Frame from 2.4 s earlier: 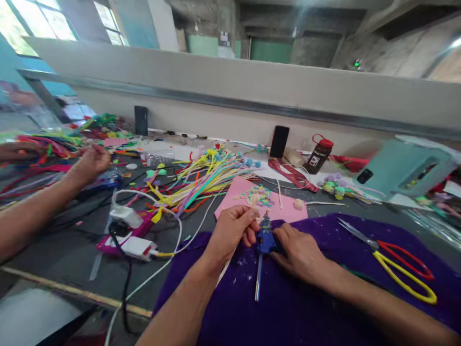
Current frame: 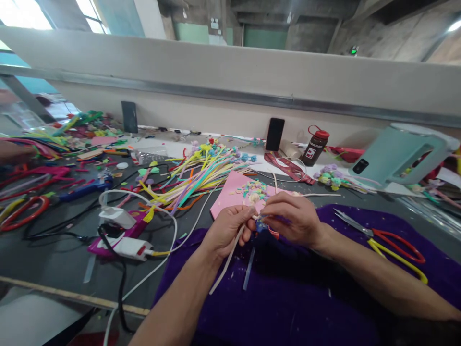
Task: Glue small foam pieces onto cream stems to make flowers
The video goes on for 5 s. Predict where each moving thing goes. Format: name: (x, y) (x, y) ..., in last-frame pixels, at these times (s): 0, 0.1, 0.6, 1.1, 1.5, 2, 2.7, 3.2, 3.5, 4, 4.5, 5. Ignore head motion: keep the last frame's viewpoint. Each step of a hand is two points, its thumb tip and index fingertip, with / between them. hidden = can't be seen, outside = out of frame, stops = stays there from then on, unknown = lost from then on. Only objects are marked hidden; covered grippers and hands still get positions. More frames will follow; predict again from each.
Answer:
cream pipe-cleaner stem with flower head: (239, 235) (240, 234) (240, 235) (242, 233) (261, 218) (263, 218) (262, 219) (263, 219) (263, 219) (263, 220) (240, 228) (238, 226)
left hand: (256, 208)/(256, 219) (256, 209)/(254, 222) (258, 210)/(256, 223) (259, 214)/(262, 222) (262, 216)/(265, 227) (262, 219)/(265, 231) (262, 219)/(265, 231) (262, 220)/(265, 232) (262, 220)/(265, 233) (264, 220)/(265, 233) (252, 205)/(257, 214) (248, 204)/(252, 209)
right hand: (267, 222)/(263, 217) (266, 222)/(261, 221) (266, 221)/(257, 221) (279, 206)/(278, 208) (278, 208)/(276, 210) (276, 213)/(275, 215) (275, 217)/(274, 218) (274, 217)/(272, 217) (274, 216)/(272, 217) (274, 216)/(270, 217) (283, 205)/(276, 199) (270, 219)/(262, 215)

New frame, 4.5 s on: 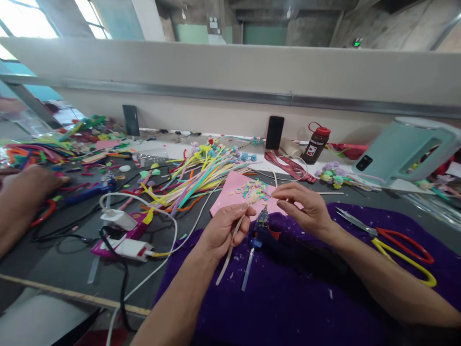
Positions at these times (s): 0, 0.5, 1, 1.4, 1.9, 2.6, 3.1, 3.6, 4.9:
cream pipe-cleaner stem with flower head: (237, 229) (235, 227) (234, 235) (241, 235) (241, 236) (226, 252) (225, 251) (226, 250) (247, 236)
left hand: (249, 206)/(255, 215) (245, 205)/(249, 210) (242, 204)/(248, 205) (243, 203)/(251, 202) (240, 203)/(244, 203) (256, 224)/(255, 234) (257, 224)/(256, 235) (256, 224)/(256, 235) (250, 207)/(253, 210)
right hand: (281, 205)/(274, 199) (268, 220)/(260, 216) (234, 226)/(233, 235) (238, 221)/(236, 229) (242, 224)/(245, 237) (258, 209)/(252, 210) (258, 217)/(255, 218) (259, 216)/(255, 216) (245, 220)/(245, 225)

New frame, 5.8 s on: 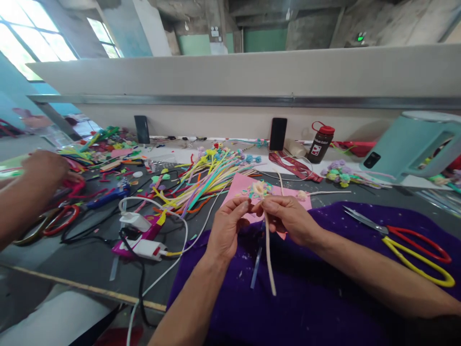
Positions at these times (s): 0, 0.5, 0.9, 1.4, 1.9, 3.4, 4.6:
cream pipe-cleaner stem with flower head: (267, 231) (267, 238) (267, 235) (265, 237) (263, 237) (255, 239) (261, 237)
left hand: (250, 204)/(250, 202) (250, 203)/(251, 204) (250, 203)/(252, 204) (252, 205)/(251, 204) (258, 207)/(261, 207) (258, 207)/(259, 211) (243, 201)/(250, 196)
right hand: (262, 202)/(255, 212) (258, 213)/(262, 220) (258, 213)/(260, 220) (257, 215)/(260, 220) (258, 213)/(260, 219) (253, 216)/(253, 219) (256, 214)/(256, 221)

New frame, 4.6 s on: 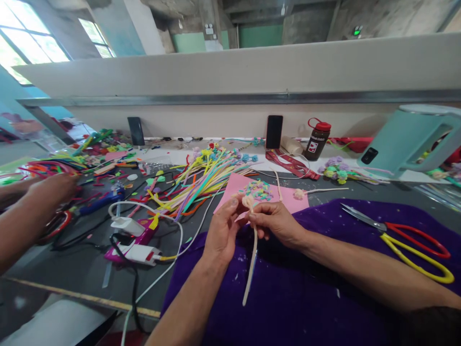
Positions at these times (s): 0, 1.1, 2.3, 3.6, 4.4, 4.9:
cream pipe-cleaner stem with flower head: (255, 240) (261, 241) (255, 237) (259, 237) (244, 240) (245, 241)
left hand: (237, 203)/(244, 197) (254, 211)/(255, 205) (250, 208)/(253, 207) (252, 210)/(254, 211) (247, 210)/(242, 212) (264, 224)/(260, 227)
right hand: (250, 216)/(251, 224) (253, 216)/(255, 224) (248, 218)/(254, 224) (250, 219)/(255, 229) (248, 237)/(249, 244) (269, 215)/(257, 201)

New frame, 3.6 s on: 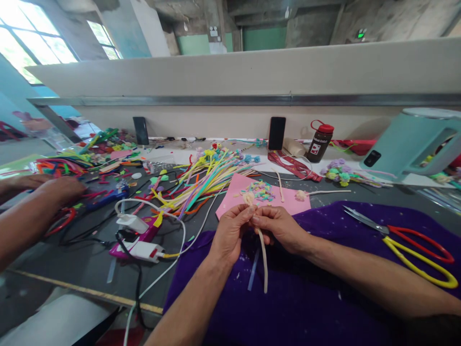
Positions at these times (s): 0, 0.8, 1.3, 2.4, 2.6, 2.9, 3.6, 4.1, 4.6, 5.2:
cream pipe-cleaner stem with flower head: (261, 236) (247, 239) (247, 240) (235, 241) (237, 241) (246, 247) outside (335, 339) (344, 345) (337, 341)
left hand: (255, 209)/(256, 210) (250, 209)/(245, 212) (266, 223)/(262, 226) (247, 211)/(250, 217) (245, 211)/(249, 214) (259, 222)/(260, 227) outside outside (334, 343)/(329, 337) outside
right hand: (253, 219)/(257, 229) (250, 236)/(251, 243) (271, 215)/(260, 201) (274, 204)/(263, 199) (267, 208)/(260, 206) (278, 218)/(271, 214) unknown

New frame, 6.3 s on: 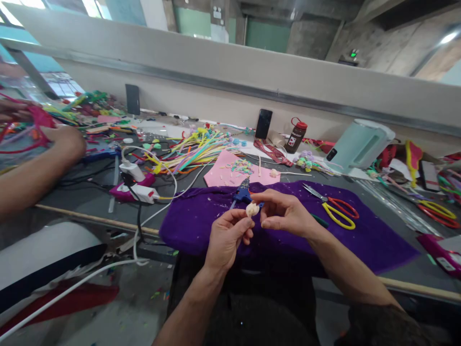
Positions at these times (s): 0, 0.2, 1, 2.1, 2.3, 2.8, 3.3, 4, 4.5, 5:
cream pipe-cleaner stem with flower head: (251, 211) (253, 213) (255, 214) (252, 235) (252, 235) (253, 237) (251, 236) (256, 218) (259, 223) (249, 235)
left hand: (252, 220)/(248, 215) (253, 222)/(249, 217) (254, 222)/(250, 219) (255, 222)/(259, 227) (257, 222)/(260, 229) (258, 223)/(259, 230) (258, 221)/(256, 228) stops
right hand: (264, 226)/(253, 198) (264, 220)/(254, 202) (261, 220)/(252, 208) (262, 224)/(252, 204) (264, 227)/(256, 208) (265, 227)/(258, 215) (265, 227)/(258, 215) (262, 232)/(253, 206) (265, 230)/(257, 217) (268, 228)/(258, 201)

